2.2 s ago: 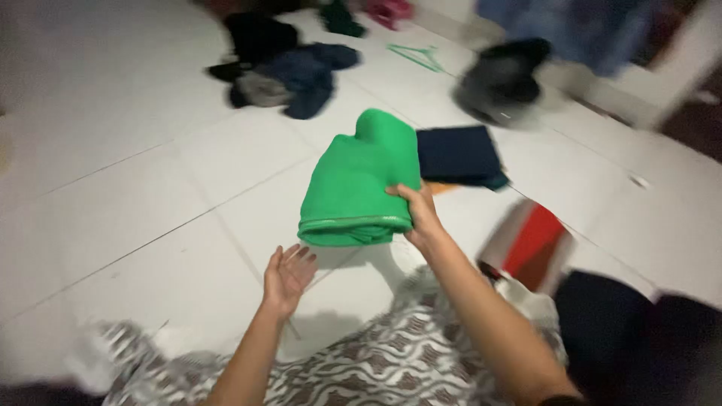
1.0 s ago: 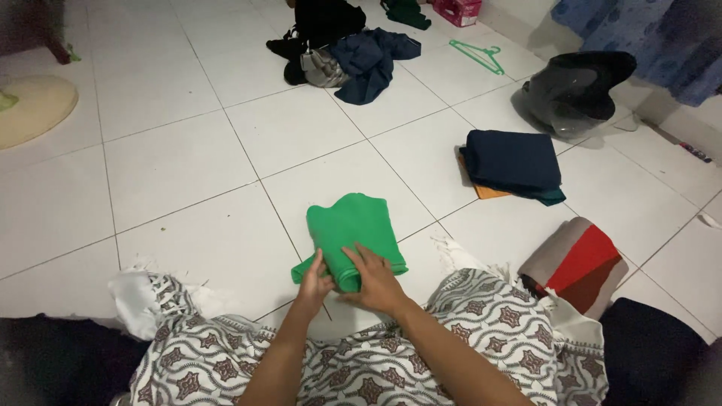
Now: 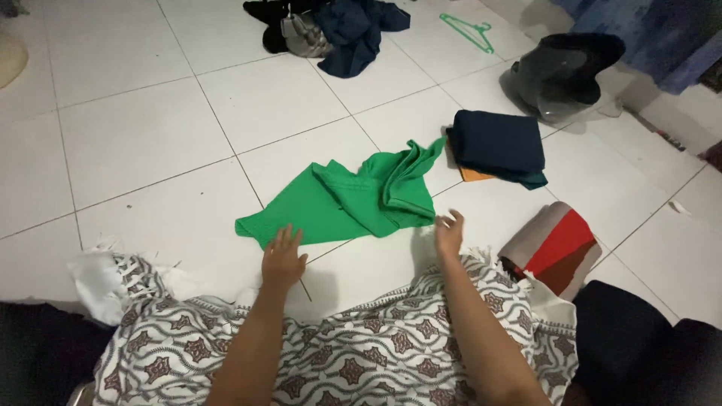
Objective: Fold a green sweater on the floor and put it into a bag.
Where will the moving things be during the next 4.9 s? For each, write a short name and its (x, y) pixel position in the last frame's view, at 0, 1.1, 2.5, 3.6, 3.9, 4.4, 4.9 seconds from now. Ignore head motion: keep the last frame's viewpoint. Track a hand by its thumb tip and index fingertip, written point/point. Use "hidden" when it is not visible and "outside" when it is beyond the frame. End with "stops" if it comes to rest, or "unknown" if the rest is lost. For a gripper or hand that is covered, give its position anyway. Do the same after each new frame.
green knit sweater: (344, 201) (350, 213) (343, 216) (343, 235) (346, 226) (341, 216) (348, 241)
left hand: (306, 256)/(299, 229) (275, 267)/(271, 243) (326, 264)/(321, 261) (337, 276)/(338, 271) (212, 236)/(218, 243) (131, 156)/(121, 148) (272, 235)/(254, 241)
right hand: (440, 219)/(452, 214) (465, 224)/(485, 226) (351, 261)/(349, 239) (352, 233)/(354, 232) (472, 181)/(461, 185) (529, 188)/(520, 191) (426, 215)/(440, 202)

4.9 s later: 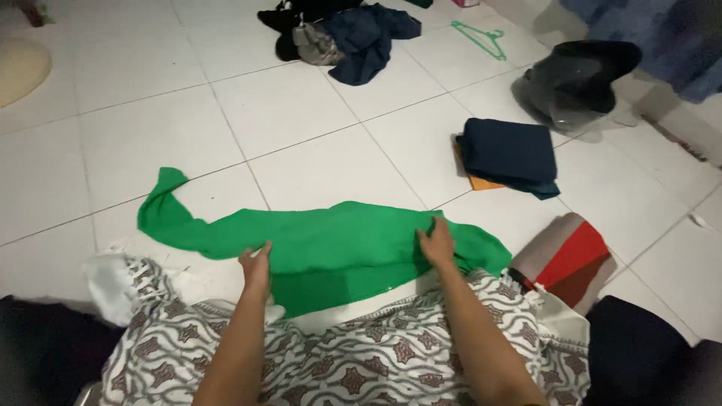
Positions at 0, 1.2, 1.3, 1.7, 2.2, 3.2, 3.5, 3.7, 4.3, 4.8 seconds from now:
green knit sweater: (344, 250) (347, 244) (344, 246) (350, 248) (342, 251) (347, 244) (341, 241) (338, 242) (346, 235) (348, 236)
left hand: (268, 242)/(250, 247) (265, 237)/(278, 243) (266, 240)/(281, 243) (260, 234)/(260, 241) (262, 240)/(271, 238) (282, 231)/(255, 219) (309, 244)/(284, 223) (311, 241)/(309, 231) (343, 262)/(340, 238) (350, 273)/(352, 245)
right hand: (424, 225)/(439, 213) (446, 232)/(439, 237) (440, 229)/(429, 235) (456, 215)/(457, 220) (428, 226)/(433, 230) (423, 211)/(431, 220) (398, 224)/(401, 228) (377, 226)/(376, 226) (356, 246)/(359, 256) (354, 253)/(366, 260)

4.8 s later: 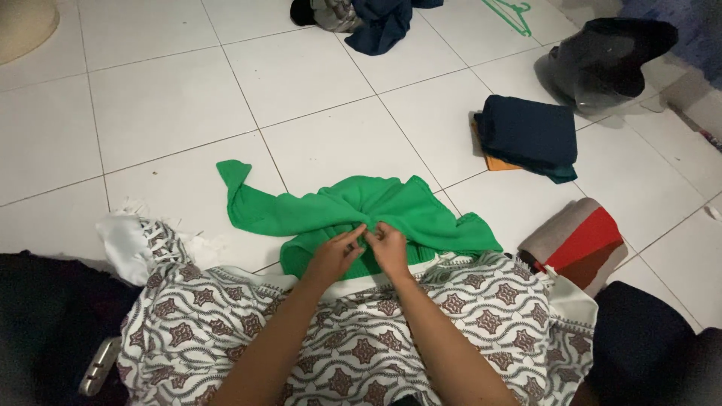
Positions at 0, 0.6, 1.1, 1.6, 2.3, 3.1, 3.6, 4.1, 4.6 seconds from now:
green knit sweater: (361, 214) (357, 210) (346, 140) (385, 199) (384, 197) (390, 196) (392, 193) (382, 179) (374, 229)
left hand: (362, 251)/(365, 223) (344, 238)/(347, 206) (304, 239)/(294, 216) (339, 243)/(349, 235) (365, 242)/(362, 233) (345, 238)/(339, 227) (348, 227)/(336, 220) (298, 155)/(291, 145) (272, 182)/(276, 171)
right hand: (366, 232)/(378, 240) (377, 181)/(383, 187) (423, 60)/(410, 56) (473, 206)/(467, 205) (461, 202)/(446, 204) (476, 198)/(463, 193) (480, 198)/(467, 192) (495, 166)/(476, 160) (465, 251)/(453, 245)

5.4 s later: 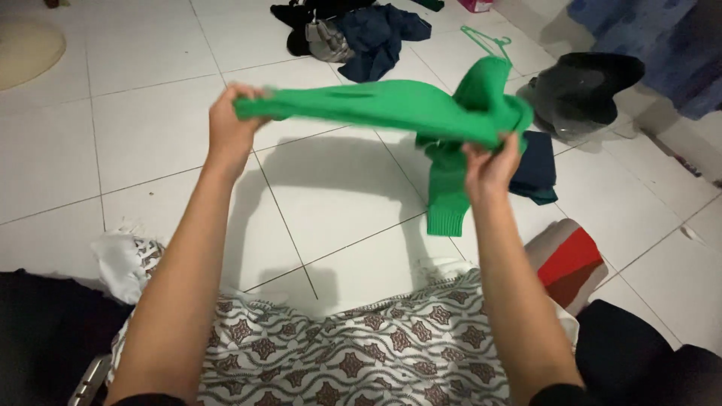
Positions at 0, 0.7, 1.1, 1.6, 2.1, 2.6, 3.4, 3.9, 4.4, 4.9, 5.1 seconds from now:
green knit sweater: (395, 111) (345, 214) (337, 229) (340, 228) stops
left hand: (270, 111)/(257, 102) (212, 245)/(216, 242) (224, 274)/(217, 272) (330, 259)/(322, 234) (328, 283)/(306, 243) (325, 284)/(301, 244) (323, 285)/(299, 244) (322, 285)/(298, 245) (332, 274)/(337, 258) (332, 272)/(344, 252) (323, 265)/(331, 246)
right hand: (504, 131)/(491, 126) (403, 239)/(405, 245) (401, 245)/(433, 244) (423, 248)/(437, 245) (405, 216)/(423, 201) (454, 214)/(447, 213) (421, 241)/(436, 240) (408, 271)/(401, 244) (384, 275)/(384, 265) (390, 272)/(381, 261) (386, 276)/(378, 267)

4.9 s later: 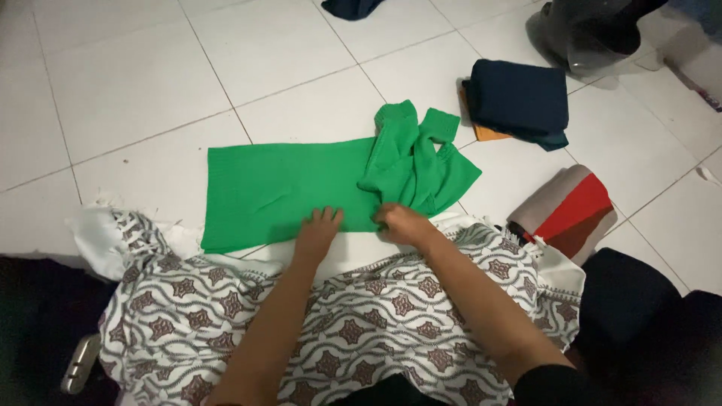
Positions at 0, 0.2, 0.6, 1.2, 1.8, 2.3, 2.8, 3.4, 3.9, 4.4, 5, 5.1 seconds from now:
green knit sweater: (336, 185) (337, 185) (335, 185) (336, 187) (330, 196) (321, 200) (321, 201) (321, 200) (318, 200) (316, 204) (310, 204) (310, 205)
left hand: (326, 232)/(337, 211) (317, 225)/(323, 205) (350, 235)/(358, 216) (357, 220)/(359, 211) (320, 205)/(306, 193) (297, 205)/(280, 197) (301, 211)/(304, 196) (309, 225)/(317, 221) (329, 236)/(318, 222) (316, 220)/(307, 208) (275, 193)/(266, 186) (271, 194)/(261, 186)
right hand: (386, 230)/(377, 219) (382, 235)/(373, 225) (382, 228)/(376, 219) (374, 241)/(372, 215) (375, 228)/(375, 197) (435, 179)/(435, 170) (398, 211)/(391, 185) (375, 210)/(377, 200) (399, 194)/(412, 189) (386, 237)/(387, 221) (417, 236)/(422, 234) (425, 234)/(425, 231)

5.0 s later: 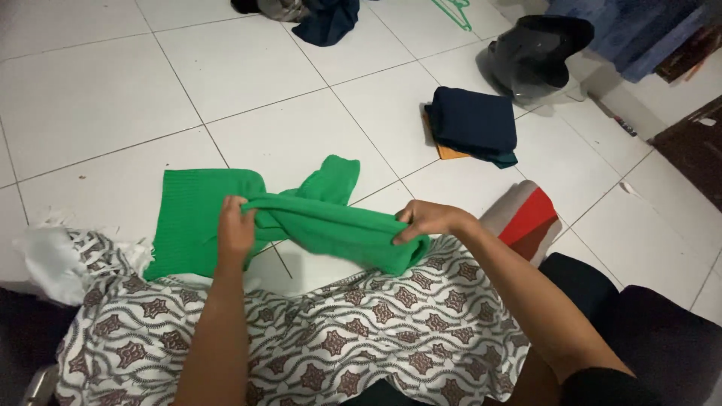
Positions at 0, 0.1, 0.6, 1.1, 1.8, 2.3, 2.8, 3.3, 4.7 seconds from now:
left hand: (254, 210)/(244, 203) (249, 210)/(240, 203) (250, 216)/(241, 210) (253, 220)/(243, 214) (256, 222)/(248, 217) (258, 227)/(249, 217) (305, 258)/(313, 245) (299, 243)/(307, 236) (298, 249)/(313, 237)
right hand: (397, 246)/(400, 245) (404, 244)/(403, 242) (421, 216)/(422, 204) (417, 244)/(422, 234) (399, 261)/(393, 251) (403, 237)/(401, 231) (480, 192)/(473, 182) (513, 213)/(502, 202) (430, 206)/(427, 203)

